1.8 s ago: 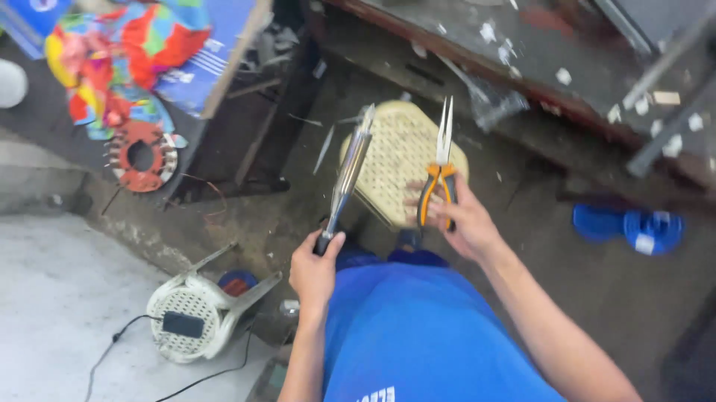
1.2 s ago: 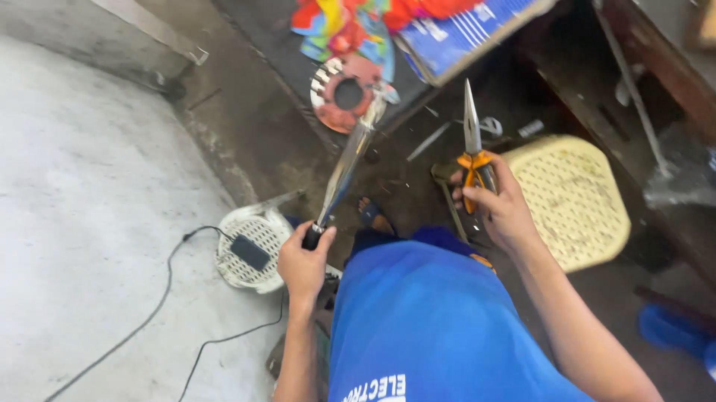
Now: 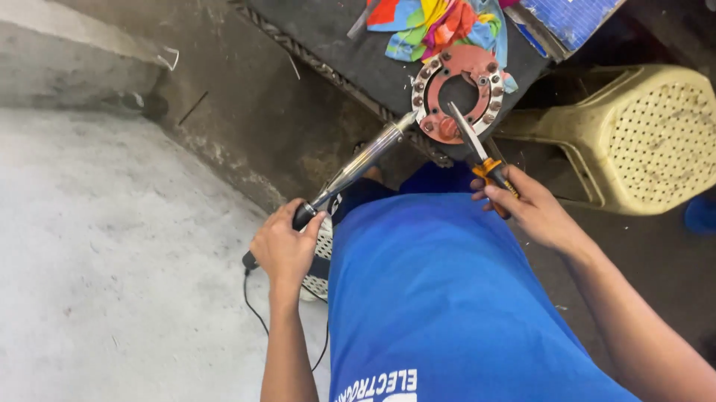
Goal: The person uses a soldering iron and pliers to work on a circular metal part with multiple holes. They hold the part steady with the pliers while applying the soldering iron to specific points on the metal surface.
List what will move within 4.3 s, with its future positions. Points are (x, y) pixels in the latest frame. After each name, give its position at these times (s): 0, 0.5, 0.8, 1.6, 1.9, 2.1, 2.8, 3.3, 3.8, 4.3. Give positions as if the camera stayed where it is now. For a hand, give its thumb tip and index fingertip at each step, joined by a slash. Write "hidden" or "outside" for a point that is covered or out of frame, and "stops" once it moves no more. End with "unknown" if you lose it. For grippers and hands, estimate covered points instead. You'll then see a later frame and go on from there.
soldering iron with black handle: (331, 190) (317, 158) (314, 157) (314, 151) (316, 148) (312, 144) (303, 142) (300, 148) (303, 150) (319, 165)
orange and black needle-nose pliers: (487, 166) (457, 168) (456, 169) (469, 159) (469, 159) (476, 152) (480, 136) (483, 131) (483, 130) (508, 121)
left hand: (322, 214)/(302, 203) (302, 180)/(282, 164) (300, 178)/(281, 160) (297, 172)/(279, 156) (298, 169)/(279, 154) (293, 163)/(277, 147) (290, 160)/(271, 140) (296, 158)/(273, 146) (298, 161)/(272, 152) (309, 182)/(283, 176)
right hand: (483, 184)/(487, 192) (453, 182)/(450, 194) (453, 185)/(451, 196) (471, 176)/(468, 187) (471, 175)/(471, 190) (480, 172)/(482, 186) (495, 157)/(501, 162) (496, 156)/(513, 154) (497, 148)/(506, 152) (519, 136)/(504, 149)

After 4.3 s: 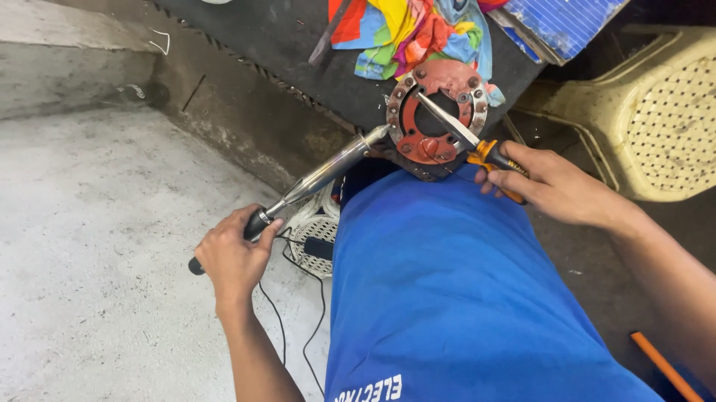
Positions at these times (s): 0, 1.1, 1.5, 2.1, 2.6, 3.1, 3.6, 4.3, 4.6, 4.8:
soldering iron with black handle: (292, 197) (307, 216) (305, 203) (273, 167) (262, 153) (244, 132) (233, 104) (230, 96) stops
orange and black needle-nose pliers: (481, 151) (475, 171) (471, 181) (458, 153) (458, 152) (459, 150) (460, 154) (456, 158) stops
left hand: (281, 219)/(258, 209) (301, 260)/(276, 241) (299, 233)/(288, 231) (257, 187)/(244, 193) (241, 169)/(232, 169) (232, 143)/(208, 139) (210, 112)/(188, 106) (195, 97)/(188, 95) (197, 97)/(188, 96) (202, 103)/(188, 96)
right hand: (491, 171)/(479, 179) (479, 193)/(480, 200) (473, 206)/(487, 204) (465, 175)/(484, 160) (463, 174)/(486, 159) (463, 173)/(488, 160) (465, 176)/(487, 164) (459, 176)/(481, 175) (462, 180)/(488, 177) (465, 185)/(489, 183)

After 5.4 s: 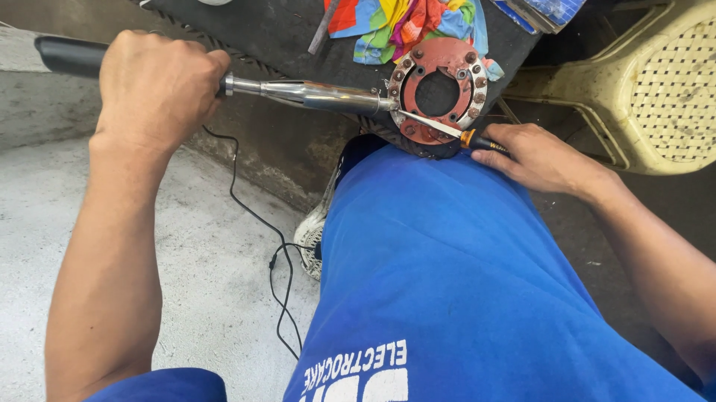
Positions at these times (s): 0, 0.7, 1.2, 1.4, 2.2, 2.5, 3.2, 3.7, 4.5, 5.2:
soldering iron with black handle: (237, 86) (236, 83) (237, 82) (235, 84) (253, 50) (258, 39) (275, 27) (274, 28) (262, 40) (256, 43)
left hand: (211, 90)/(198, 84) (179, 71)/(194, 84) (173, 65)/(194, 89) (183, 67)/(195, 87) (181, 17)/(201, 49) (194, 11)/(211, 37) outside/(215, 24) outside/(216, 28) (199, 12)/(215, 34) (186, 19)/(199, 44)

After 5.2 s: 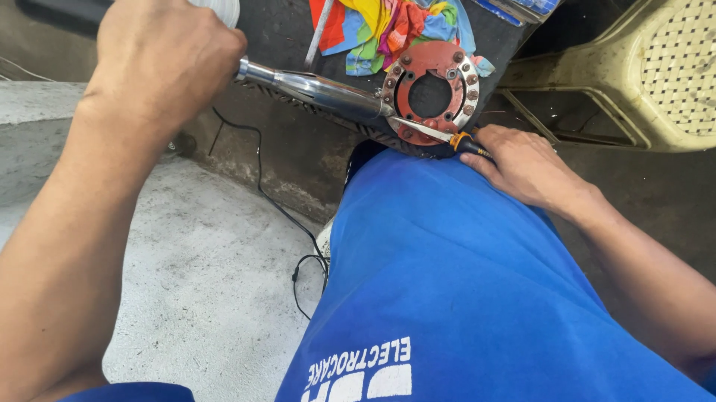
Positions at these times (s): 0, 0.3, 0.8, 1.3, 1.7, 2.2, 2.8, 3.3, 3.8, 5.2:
soldering iron with black handle: (247, 70) (243, 75) (241, 80) (238, 98) (248, 139) (363, 223) (391, 235) (360, 238) (314, 237) (309, 212)
orange and black needle-nose pliers: (456, 140) (455, 140) (455, 139) (473, 137) (483, 123) (485, 78) (477, 49) (435, 132) (450, 83) (448, 73)
red ring-shaped metal part with holes: (430, 94) (430, 94) (430, 94) (430, 94) (430, 94) (430, 94) (432, 96) (432, 91) (431, 91) (451, 118)
left hand: (183, 57)/(196, 78) (182, 67)/(192, 86) (182, 75)/(198, 88) (198, 96)/(201, 106) (233, 157)/(213, 154) (371, 244)/(359, 250) (423, 241)/(420, 255) (383, 253)/(378, 268) (331, 254)/(328, 253) (295, 237)/(279, 235)
right hand: (464, 160)/(484, 155) (462, 160)/(484, 156) (459, 156)/(479, 155) (482, 155)/(477, 145) (488, 143)/(489, 139) (487, 100)/(506, 93) (464, 116)/(489, 70) (437, 164)/(454, 143) (446, 134)/(452, 96) (462, 161)/(466, 99)

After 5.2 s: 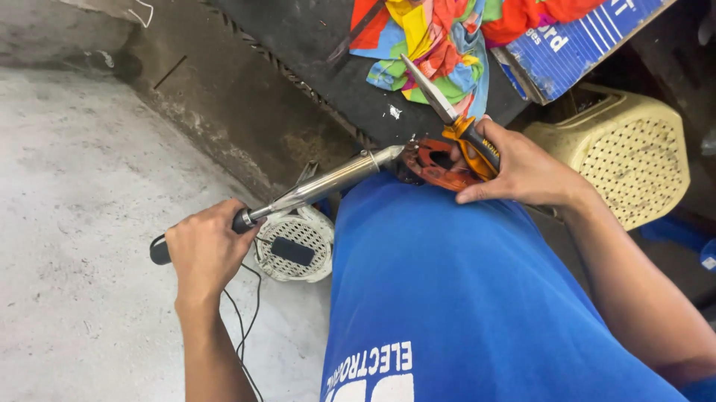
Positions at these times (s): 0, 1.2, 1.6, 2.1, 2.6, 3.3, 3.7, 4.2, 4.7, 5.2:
soldering iron with black handle: (280, 205) (255, 182) (256, 176) (254, 164) (247, 168) (236, 174) (249, 180) (253, 182) (253, 167) (251, 159)
orange and black needle-nose pliers: (459, 127) (464, 135) (462, 137) (463, 132) (464, 133) (489, 164) (493, 158) (486, 146) (474, 149) (476, 155)
left hand: (259, 227)/(242, 220) (235, 175)/(225, 175) (243, 180)/(229, 169) (225, 171)/(217, 156) unknown
right hand: (446, 208)/(464, 153) (469, 172)/(473, 157) (472, 174)/(469, 151) (472, 169)/(468, 146) (471, 163)/(470, 146) (528, 182)/(513, 169) (539, 184)/(514, 165) (488, 187)/(490, 166) (489, 190)/(483, 164) (484, 194)/(483, 169)

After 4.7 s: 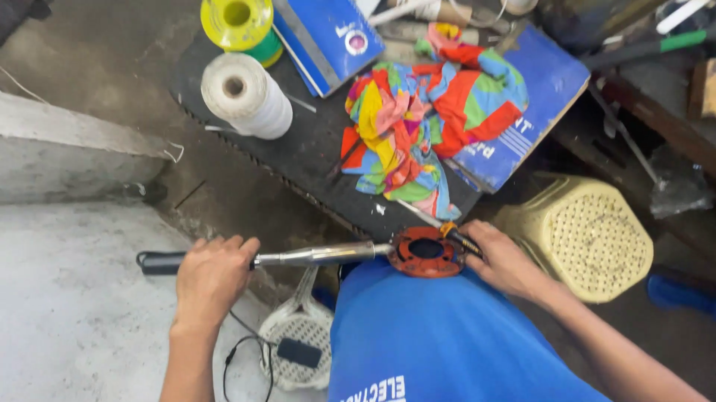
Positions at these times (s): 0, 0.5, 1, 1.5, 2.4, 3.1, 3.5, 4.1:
soldering iron with black handle: (268, 259) (268, 253) (266, 249) (268, 244) (257, 242) (261, 251) stops
orange and black needle-nose pliers: (446, 229) (448, 233) (447, 235) (448, 236) (450, 238) (466, 247) stops
left hand: (244, 269)/(249, 257) (242, 255)/(248, 251) (241, 253)/(247, 245) (241, 232)/(243, 240) (228, 237)/(235, 244) (228, 245)/(238, 254) (228, 239)/(237, 256) (221, 242)/(237, 258)
right hand: (465, 261)/(456, 240) (462, 264)/(457, 244) (462, 265)/(458, 243) (461, 264)/(457, 245) (460, 260)/(458, 245) (500, 267)/(481, 250) (494, 266)/(472, 247) (497, 264)/(486, 255)

